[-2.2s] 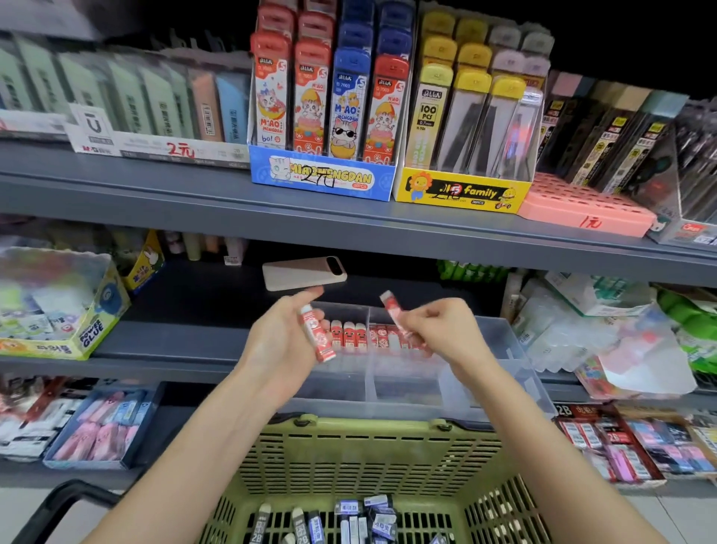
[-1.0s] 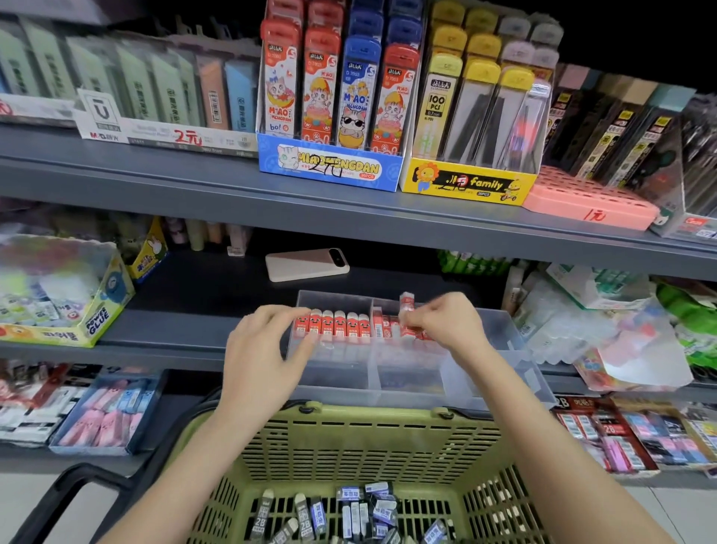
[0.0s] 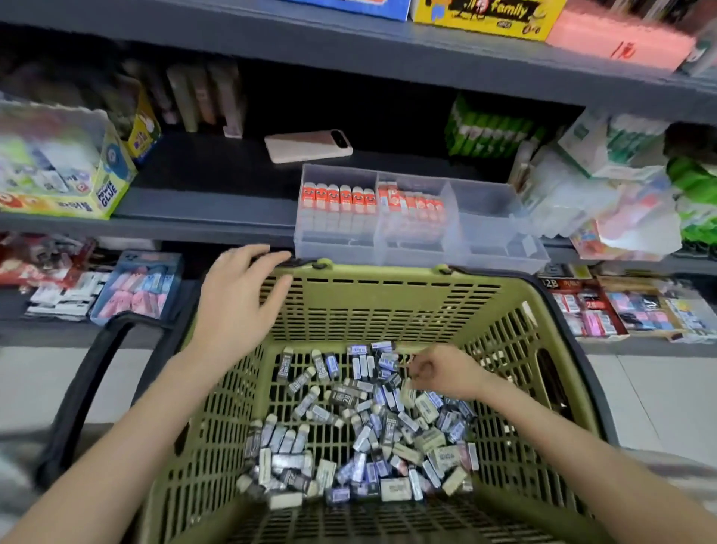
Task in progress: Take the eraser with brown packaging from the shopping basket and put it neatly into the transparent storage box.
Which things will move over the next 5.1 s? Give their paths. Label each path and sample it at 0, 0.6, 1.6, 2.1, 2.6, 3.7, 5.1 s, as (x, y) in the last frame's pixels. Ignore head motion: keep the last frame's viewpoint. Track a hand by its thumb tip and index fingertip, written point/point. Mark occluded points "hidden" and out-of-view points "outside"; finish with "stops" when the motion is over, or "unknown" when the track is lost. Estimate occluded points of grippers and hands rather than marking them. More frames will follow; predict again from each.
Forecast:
red-wrapped eraser: (464, 455) (470, 460) (372, 438) (330, 382) (325, 387) (283, 364) (249, 350)
red-wrapped eraser: (398, 463) (398, 463) (398, 463) (400, 463) (364, 402) hidden hidden
bunch of brown 2B erasers: hidden hidden hidden hidden hidden (347, 388) (256, 318)
left hand: (283, 278)/(280, 260) (286, 314)/(286, 284) (385, 404)/(393, 400) (336, 359)/(346, 359) (336, 370)/(342, 366) (317, 329)/(310, 331) (266, 294)/(279, 292)
right hand: (407, 379)/(410, 378) (471, 469)/(469, 454) (394, 425)/(380, 407) (395, 458)/(419, 452) (367, 383)/(367, 390) (336, 397)/(356, 386) (287, 432)/(305, 395)

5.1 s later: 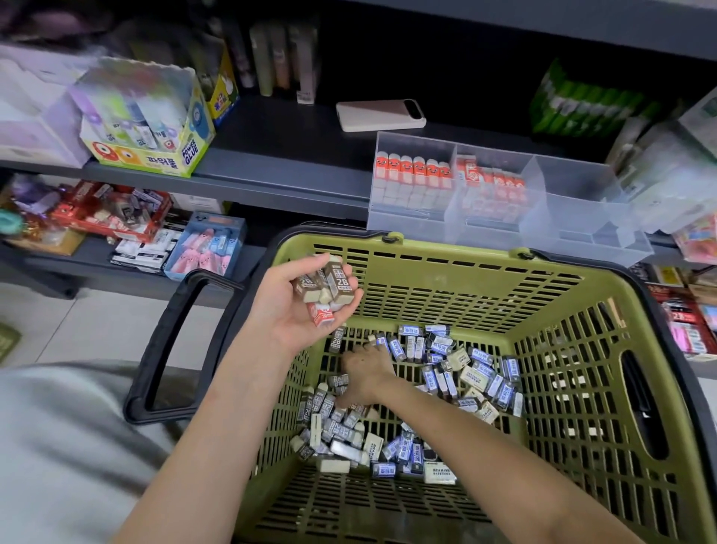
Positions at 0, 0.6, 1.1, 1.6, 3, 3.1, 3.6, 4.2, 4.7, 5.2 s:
red-wrapped eraser: (323, 315) (330, 331) (356, 305) (332, 224) (325, 221) (325, 221) (328, 221) (342, 228) (343, 224) (338, 218)
bunch of brown 2B erasers: (325, 285) (342, 298) (367, 266) (328, 195) (316, 191) (316, 191) (319, 192) (335, 198) (330, 195) (319, 205)
brown 2B eraser: hidden hidden hidden (424, 177) (375, 211) stops
brown 2B eraser: hidden hidden hidden hidden (406, 208) (397, 212) (388, 212) stops
brown 2B eraser: hidden hidden hidden hidden hidden hidden hidden (352, 185) (370, 164) (405, 213)
left hand: (338, 262)/(348, 262) (382, 288)/(364, 281) (407, 256)/(397, 242) (345, 161)/(336, 169) (325, 162)/(333, 165) (326, 164)/(334, 166) (329, 166)/(335, 167) (354, 169)/(362, 171) (342, 161)/(356, 168) (323, 159)/(347, 158)
right hand: (334, 401)/(352, 369) (384, 302)/(385, 316) (409, 253)/(382, 259) (423, 173)/(423, 178) (406, 197)/(403, 196) (398, 203)/(395, 202) (382, 170)/(379, 189) (351, 192)/(351, 160) (371, 160)/(375, 145) (411, 206)/(410, 213)

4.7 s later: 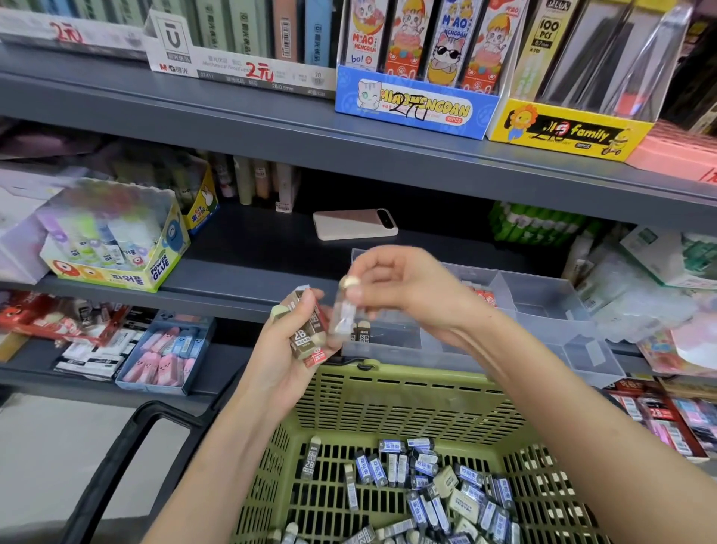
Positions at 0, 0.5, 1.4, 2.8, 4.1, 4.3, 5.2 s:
red-wrapped eraser: (316, 358) (311, 345) (314, 341) (307, 335) (305, 340) (306, 340) (316, 343)
red-wrapped eraser: hidden (307, 307) (298, 294) (296, 304) (299, 313) (301, 314) (309, 302)
bunch of brown 2B erasers: (303, 326) (292, 332) (291, 331) (289, 338) hidden hidden hidden
brown 2B eraser: (344, 307) (380, 332) hidden hidden (380, 334) stops
brown 2B eraser: hidden hidden (300, 311) hidden (398, 336) stops
left hand: (316, 294)/(330, 297) (297, 289)/(321, 281) (288, 284)/(316, 283) (281, 284)/(312, 288) (302, 300)/(312, 291) (302, 302)/(313, 290) (305, 294)/(329, 280)
right hand: (345, 297)/(349, 283) (386, 321)/(386, 328) (306, 312)/(302, 303) (296, 357)/(294, 324) (398, 321)/(405, 309) (395, 331)/(401, 321) (313, 324)/(332, 334)

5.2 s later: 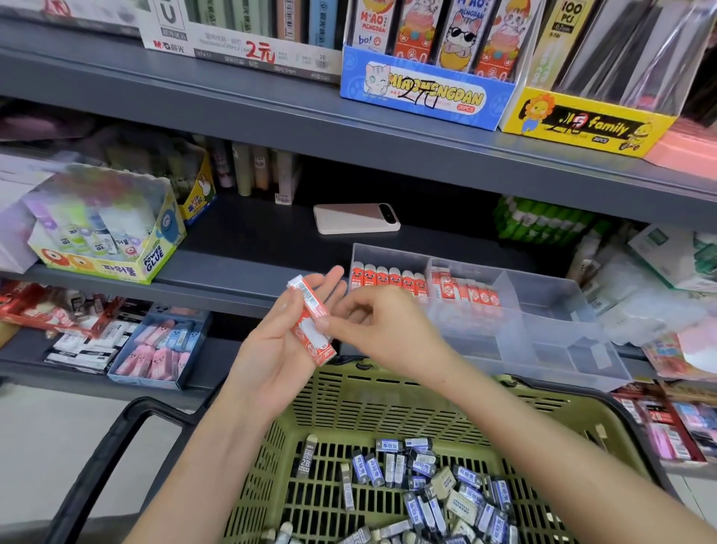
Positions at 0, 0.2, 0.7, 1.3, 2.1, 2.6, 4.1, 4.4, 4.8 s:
red-wrapped eraser: (315, 341) (325, 349) (354, 302) (398, 291) (472, 282) stops
red-wrapped eraser: (308, 298) (325, 299) (470, 277) (466, 280) (460, 284) stops
bunch of brown 2B erasers: hidden hidden hidden hidden hidden hidden (355, 494) (370, 500) (341, 497)
left hand: (304, 289)/(329, 276) (324, 292)/(350, 270) (365, 259)/(369, 254) (392, 253)/(409, 250) (382, 288)/(374, 260) (362, 317)/(354, 290) (365, 496)/(372, 461) (394, 491)/(399, 474) (373, 480)/(381, 466)
right hand: (312, 321)/(331, 332) (320, 321)/(331, 326) (462, 276)/(492, 297) (454, 266)/(459, 295) (479, 283)/(498, 305) (487, 292)/(482, 302) (474, 490)/(479, 466) outside/(459, 517) outside

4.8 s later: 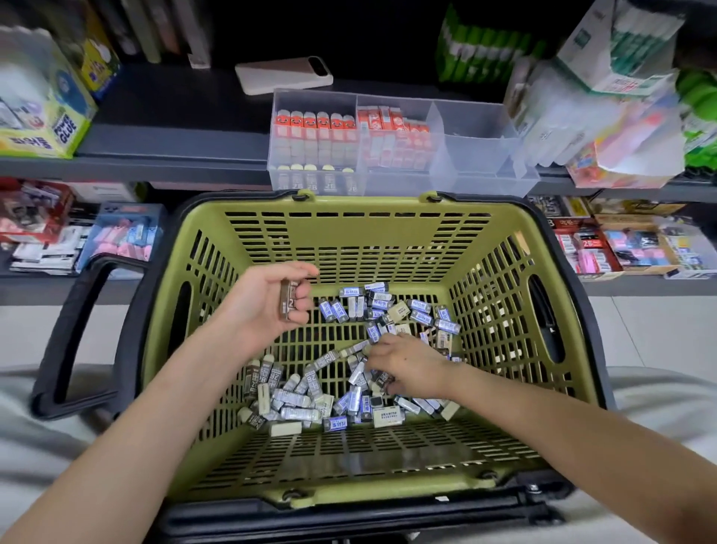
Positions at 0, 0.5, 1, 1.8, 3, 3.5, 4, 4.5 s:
bunch of brown 2B erasers: (288, 298) (298, 321) (292, 308) (288, 313) (275, 282) (230, 277) (250, 275) (220, 265)
left hand: (312, 280)/(322, 275) (328, 297)/(325, 299) (317, 284)/(314, 284) (313, 289)/(310, 288) (289, 265)/(302, 244) (240, 246)/(244, 224) (241, 230)/(271, 251) (228, 224)/(237, 230)
right hand: (384, 385)/(364, 365) (358, 378)/(378, 374) (320, 381)/(344, 365) (334, 383)/(342, 374) (343, 330)/(338, 315) (319, 354)/(313, 344) (255, 267)/(256, 277) (280, 343)/(279, 335)

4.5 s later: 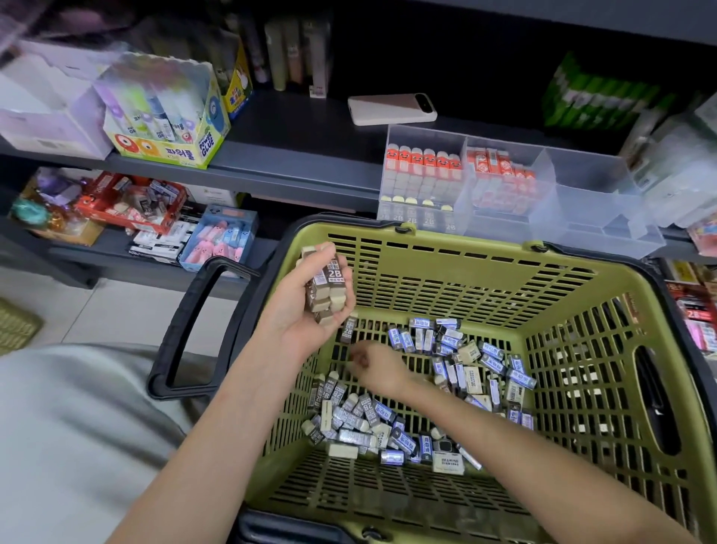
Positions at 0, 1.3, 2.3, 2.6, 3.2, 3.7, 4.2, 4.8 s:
bunch of brown 2B erasers: (325, 286) (360, 308) (396, 288) (403, 272) (362, 181) (358, 194) stops
brown 2B eraser: hidden (442, 296) (455, 210) (450, 236) (447, 181) (436, 188) (439, 195) (437, 202)
brown 2B eraser: hidden hidden (403, 242) (415, 219) (365, 128) (358, 148) (359, 153) (359, 155)
left hand: (341, 250)/(343, 255) (383, 272)/(392, 275) (416, 246)/(432, 266) (427, 229)/(446, 247) (380, 127)/(395, 157) (363, 151)/(387, 167) (366, 158)/(389, 172) (365, 155)/(390, 174)
right hand: (349, 363)/(347, 354) (443, 306)/(434, 309) (451, 194)/(451, 188) (427, 244)/(421, 212) (434, 175)/(440, 169) (419, 188)/(425, 180) (432, 176)/(434, 171) (438, 188)/(428, 192)

